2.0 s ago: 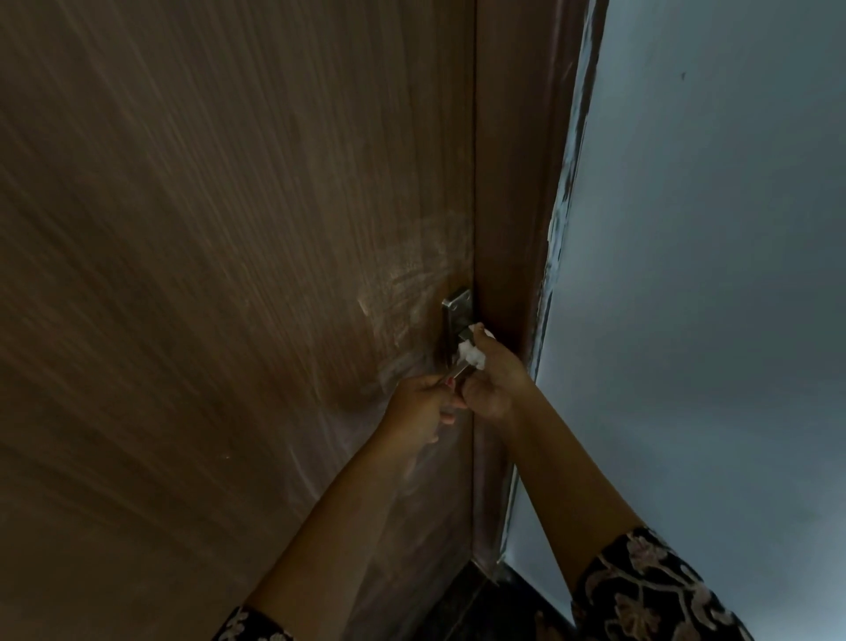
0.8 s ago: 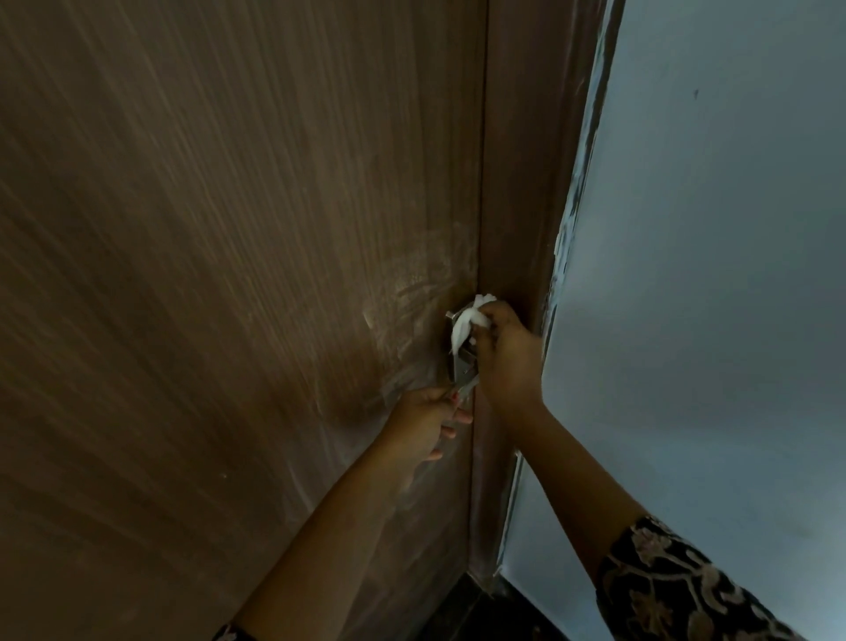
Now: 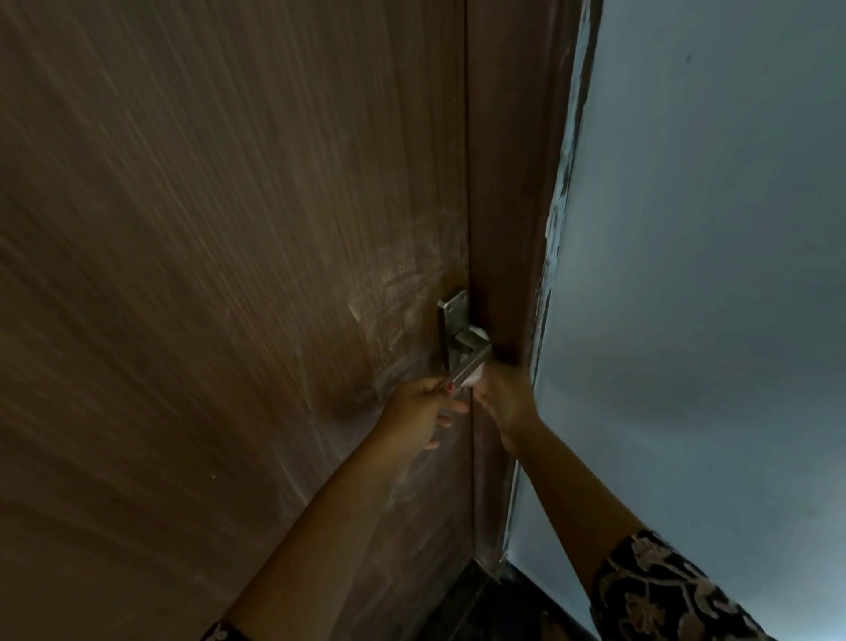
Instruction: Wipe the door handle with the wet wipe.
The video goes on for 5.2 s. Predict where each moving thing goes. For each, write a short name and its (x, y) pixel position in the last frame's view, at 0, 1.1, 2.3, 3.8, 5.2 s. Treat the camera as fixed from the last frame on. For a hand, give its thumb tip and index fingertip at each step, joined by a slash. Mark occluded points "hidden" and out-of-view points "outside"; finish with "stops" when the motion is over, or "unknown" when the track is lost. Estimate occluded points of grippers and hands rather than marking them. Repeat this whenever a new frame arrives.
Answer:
white wet wipe: (476, 359) (447, 362) (441, 364) (451, 334) (439, 317)
left hand: (452, 385)/(468, 384) (451, 378)/(467, 384) (439, 388)/(449, 388) (443, 389)/(442, 394) (445, 389)/(442, 396)
right hand: (465, 360)/(457, 371) (463, 372)/(461, 361) (434, 461)/(434, 411) (452, 341)/(439, 339) (435, 310)/(443, 296)

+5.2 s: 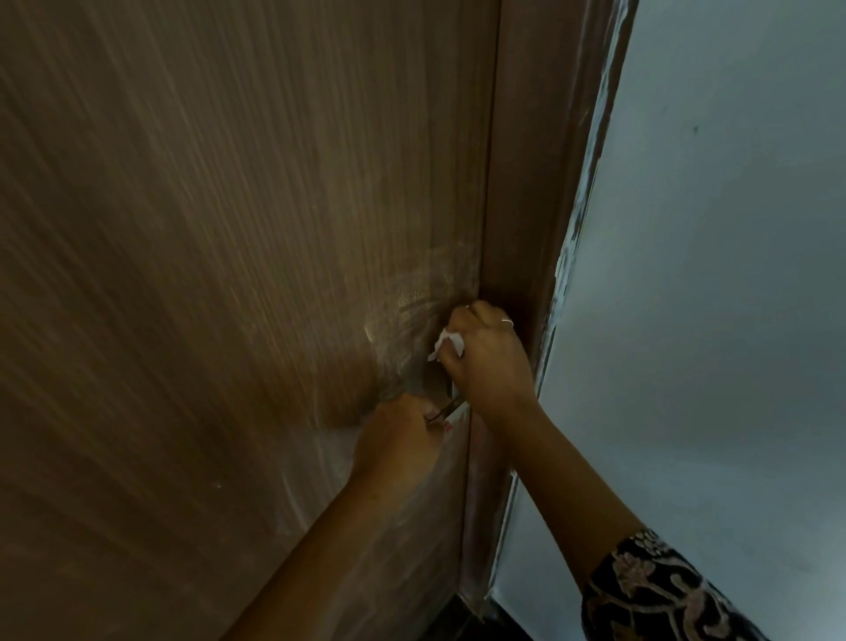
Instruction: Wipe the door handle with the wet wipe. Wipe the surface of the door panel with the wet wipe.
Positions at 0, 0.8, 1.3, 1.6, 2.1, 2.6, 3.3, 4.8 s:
white wet wipe: (448, 344) (475, 347) (474, 414) (442, 404) (448, 401) (459, 407) (467, 295) (386, 329)
left hand: (449, 415)/(445, 422) (448, 413)/(448, 417) (445, 414)/(449, 419) (445, 414)/(453, 416) (443, 414)/(450, 415) (447, 414)/(450, 418) (451, 420)/(456, 426) (288, 331)/(303, 284)
right hand: (444, 337)/(453, 324) (483, 343)/(470, 338) (500, 374)/(470, 384) (442, 403)/(441, 397) (460, 405)/(464, 396) (469, 394)/(469, 389) (460, 303)/(467, 276) (339, 375)/(389, 319)

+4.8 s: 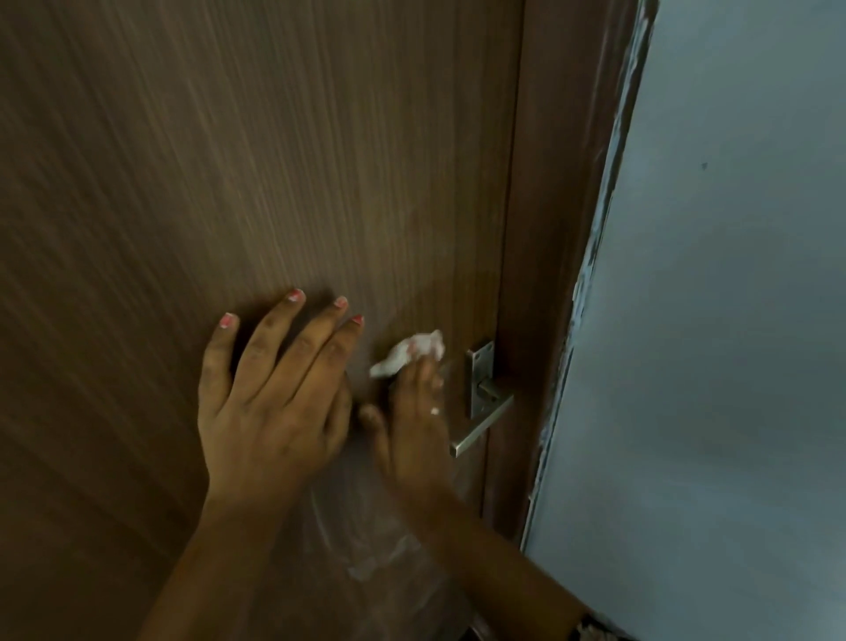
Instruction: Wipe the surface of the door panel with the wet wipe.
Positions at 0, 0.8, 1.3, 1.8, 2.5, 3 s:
white wet wipe: (411, 350) (485, 272) (451, 332) (442, 376) (409, 301) (414, 364)
left hand: (326, 351)/(340, 308) (252, 366)/(293, 311) (271, 384)/(300, 336) (297, 396)/(319, 352) (266, 420)/(264, 363) (274, 424)/(261, 365)
right hand: (367, 393)/(414, 341) (439, 275)/(492, 260) (403, 349)/(457, 325) (397, 383)/(450, 368) (360, 338)/(415, 290) (372, 400)/(413, 356)

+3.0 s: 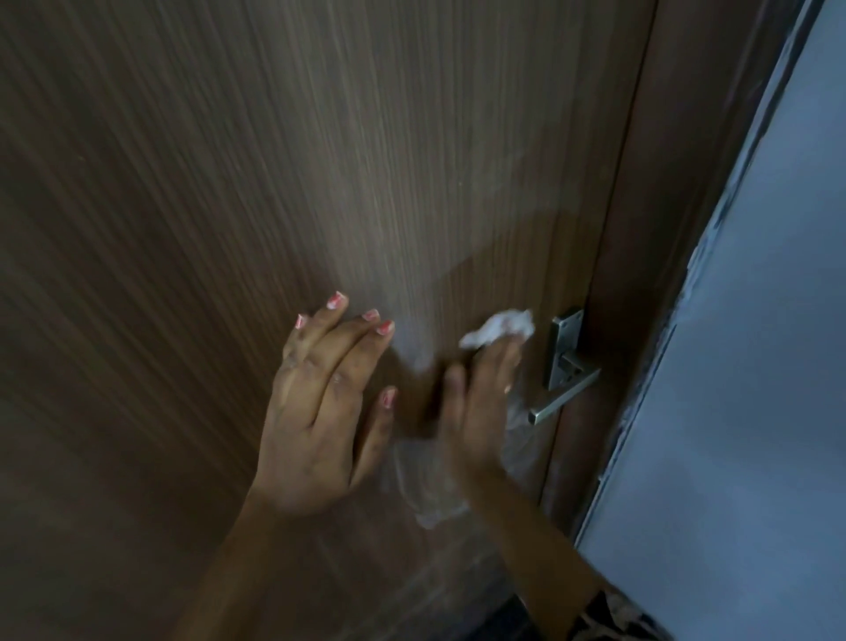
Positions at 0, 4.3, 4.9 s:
white wet wipe: (501, 326) (424, 422) (421, 490)
left hand: (379, 365)/(369, 308) (404, 437)/(407, 407) (407, 448)/(415, 403)
right hand: (457, 357)/(499, 319) (384, 474)/(380, 439) (403, 544)/(399, 500)

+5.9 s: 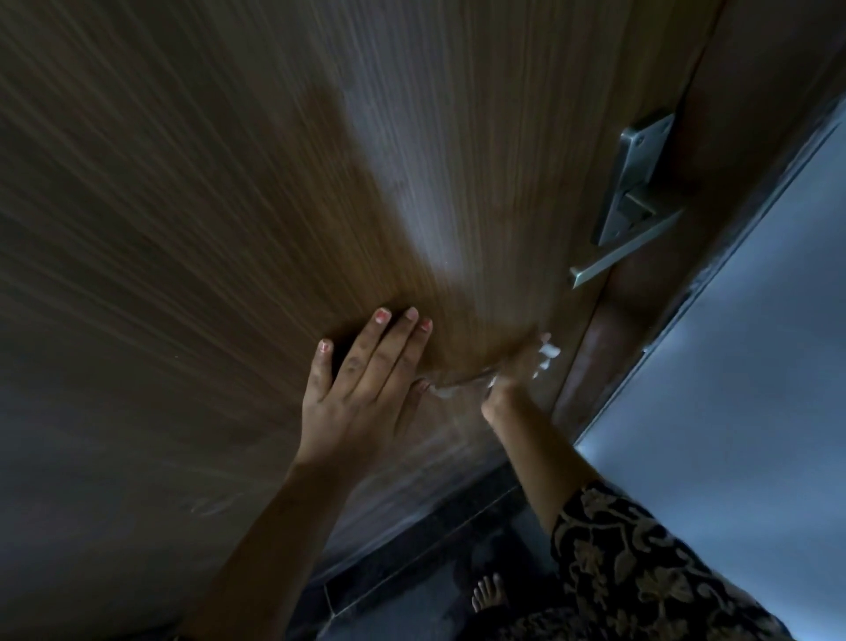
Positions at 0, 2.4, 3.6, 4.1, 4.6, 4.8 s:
white wet wipe: (545, 355) hidden (613, 242) (608, 259) (406, 136) (336, 259)

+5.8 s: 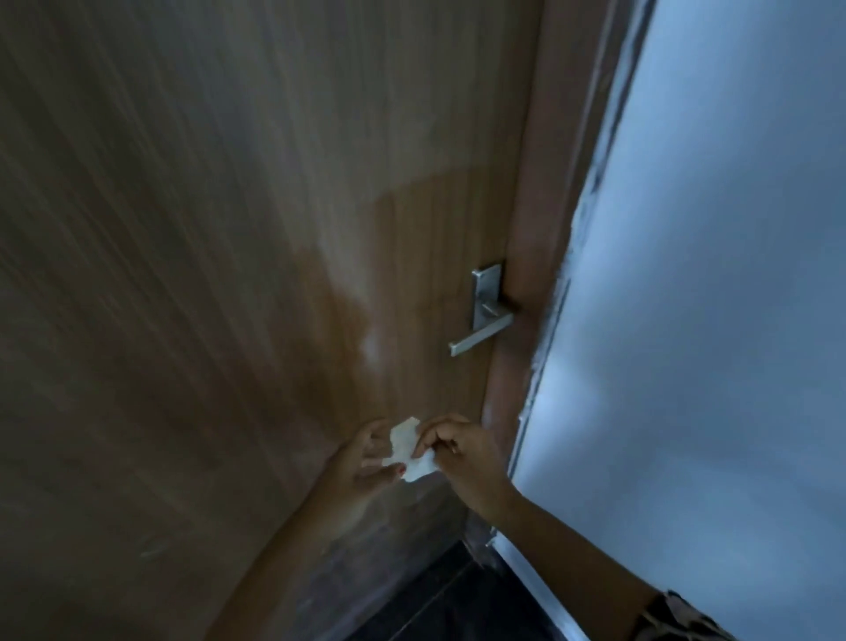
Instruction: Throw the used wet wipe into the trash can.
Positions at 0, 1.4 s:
white wet wipe: (410, 449) outside
left hand: (406, 465)/(396, 421) outside
right hand: (432, 435)/(424, 450) outside

